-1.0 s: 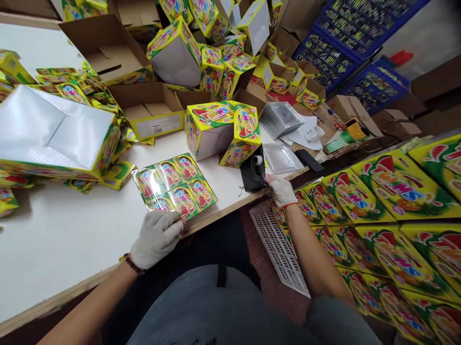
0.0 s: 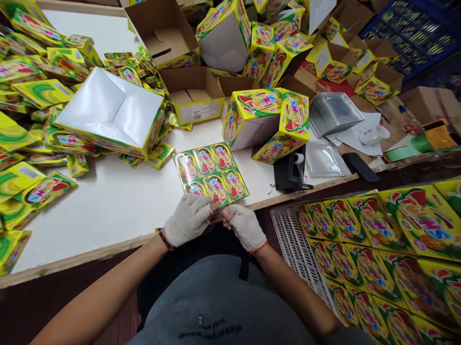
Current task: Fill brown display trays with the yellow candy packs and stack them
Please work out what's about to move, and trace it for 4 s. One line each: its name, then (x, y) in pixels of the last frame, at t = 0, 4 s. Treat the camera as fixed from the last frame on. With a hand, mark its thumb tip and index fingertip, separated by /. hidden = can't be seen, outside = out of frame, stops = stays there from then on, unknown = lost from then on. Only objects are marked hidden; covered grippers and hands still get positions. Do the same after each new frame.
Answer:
brown display tray with yellow sides: (114, 113) (193, 219)
right hand: (221, 210)/(223, 219) (250, 192)/(249, 205)

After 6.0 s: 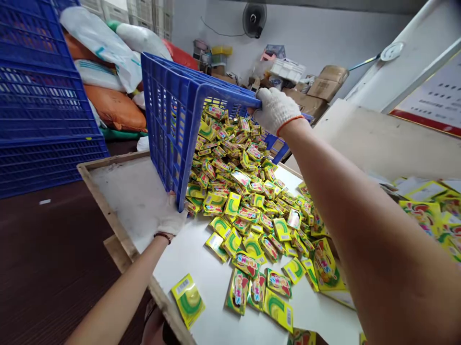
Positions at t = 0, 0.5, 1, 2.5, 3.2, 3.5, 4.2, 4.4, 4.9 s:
blue plastic crate: (212, 134) (230, 136) (356, 276) stops
yellow candy pack: hidden hidden hidden (274, 328) outside outside outside outside outside
yellow candy pack: hidden hidden outside outside outside outside outside (301, 340) outside
left hand: (189, 204)/(183, 196) (187, 216)/(172, 209) (266, 330)/(255, 287) outside/(279, 314) outside outside outside/(298, 334) outside/(301, 336) outside
right hand: (249, 110)/(253, 102) (252, 109)/(255, 107) (313, 247)/(301, 205) outside outside outside outside outside outside

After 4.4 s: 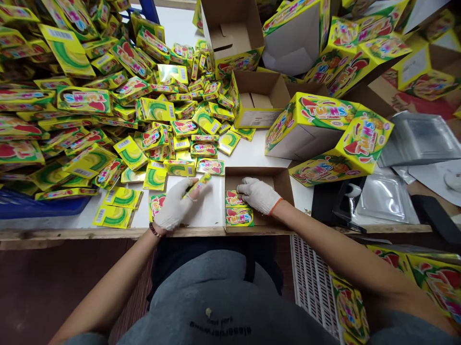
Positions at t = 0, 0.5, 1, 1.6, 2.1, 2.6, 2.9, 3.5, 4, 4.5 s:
yellow candy pack: (197, 186) (244, 187) (231, 179) stops
yellow candy pack: (210, 167) (210, 167) (210, 167) (198, 179) (260, 214) stops
yellow candy pack: (156, 206) (156, 206) (156, 206) hidden hidden (183, 203) (223, 196) (228, 194) hidden hidden
yellow candy pack: (180, 168) (180, 168) (180, 168) hidden hidden hidden hidden (247, 185) (256, 197) (255, 197)
yellow candy pack: (155, 176) (155, 176) (155, 176) (155, 176) (155, 176) (155, 176) (155, 176) (155, 176) (170, 180) (236, 177)
left hand: (203, 188)/(202, 183) (228, 189)/(224, 186) (237, 234)/(234, 236) (195, 186)/(199, 187) (183, 200)/(175, 189) (183, 214)/(173, 193) (215, 207)/(232, 189) (231, 196)/(225, 186) (173, 189)/(167, 182) (223, 177)/(236, 173)
right hand: (241, 196)/(240, 197) (257, 182)/(250, 181) (244, 185)/(236, 176) (238, 176)/(231, 176) (266, 210)/(258, 207) (260, 212)/(256, 211) (244, 191)/(241, 188) (255, 186)/(249, 185) (258, 188)/(254, 186) (246, 182)/(241, 174)

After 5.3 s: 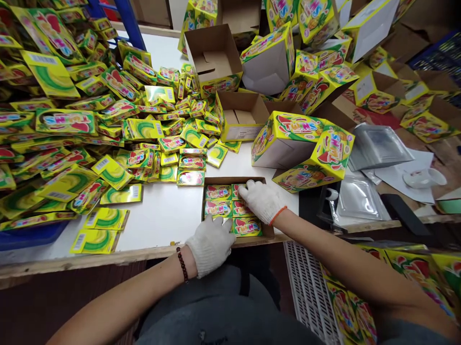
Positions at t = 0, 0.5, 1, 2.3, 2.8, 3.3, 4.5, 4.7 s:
yellow candy pack: (191, 178) (194, 178) (214, 201) (214, 236) stops
yellow candy pack: (121, 195) (121, 195) (121, 195) (227, 204) (213, 216) stops
yellow candy pack: hidden hidden (158, 185) (164, 184) (152, 161) (214, 198) stops
left hand: (232, 247)/(229, 241) (191, 189)/(195, 184) (211, 209)/(200, 186) (170, 189)/(171, 181) (154, 174)/(160, 167) (195, 202)/(194, 181) (218, 218)/(235, 211) (188, 193)/(187, 175)
right hand: (248, 193)/(245, 190) (245, 202)/(237, 198) unknown

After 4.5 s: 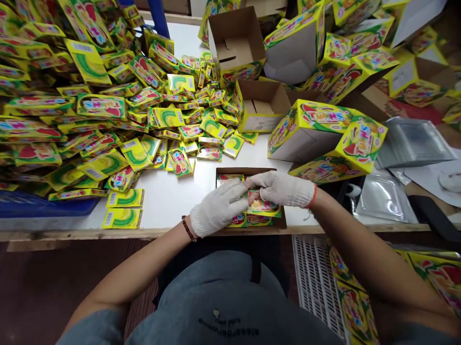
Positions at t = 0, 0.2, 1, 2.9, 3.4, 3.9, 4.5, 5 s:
yellow candy pack: (180, 162) (180, 162) (216, 163) hidden hidden hidden hidden hidden
yellow candy pack: hidden hidden hidden (216, 164) (254, 185) hidden hidden hidden
yellow candy pack: hidden hidden hidden hidden (190, 130) (188, 130) (225, 159) (237, 217)
left hand: (235, 201)/(251, 197) (205, 177)/(205, 160) (207, 167)/(206, 149) (211, 171)/(220, 167) (246, 212)/(237, 204) (207, 144)/(211, 138) (214, 162)/(214, 160) (212, 190)/(213, 183)
right hand: (254, 196)/(246, 198) (260, 204)/(253, 204) (245, 184)/(232, 176) (233, 171)/(227, 169) (259, 176)/(255, 178) (255, 179)/(250, 178) (255, 189)/(247, 183) (247, 209)/(241, 210)

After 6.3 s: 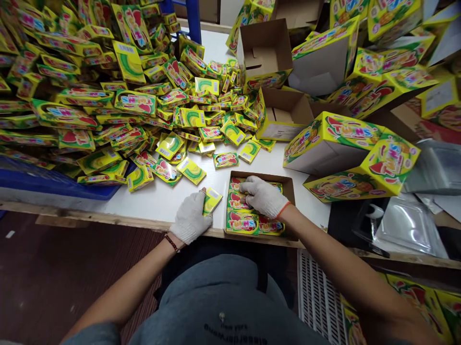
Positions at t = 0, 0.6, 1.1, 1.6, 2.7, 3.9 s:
brown display tray with yellow sides: (260, 206) (260, 206) (260, 206) (260, 206) (249, 196) (249, 201)
yellow candy pack: (210, 200) (249, 180) (242, 181) hidden hidden hidden
yellow candy pack: (192, 171) (198, 171) (199, 165) (236, 183) hidden hidden
yellow candy pack: (166, 172) (166, 172) (166, 172) (166, 172) (166, 172) (220, 182)
left hand: (211, 211)/(205, 191) (205, 178)/(211, 164) (198, 177)/(201, 160) (226, 185)/(240, 171) (235, 194)/(233, 185) (211, 191)/(216, 170)
right hand: (244, 198)/(242, 199) (258, 178)/(253, 174) (254, 180)/(247, 179) (252, 183)/(243, 180) (260, 220)/(249, 211) (254, 199)/(250, 198)

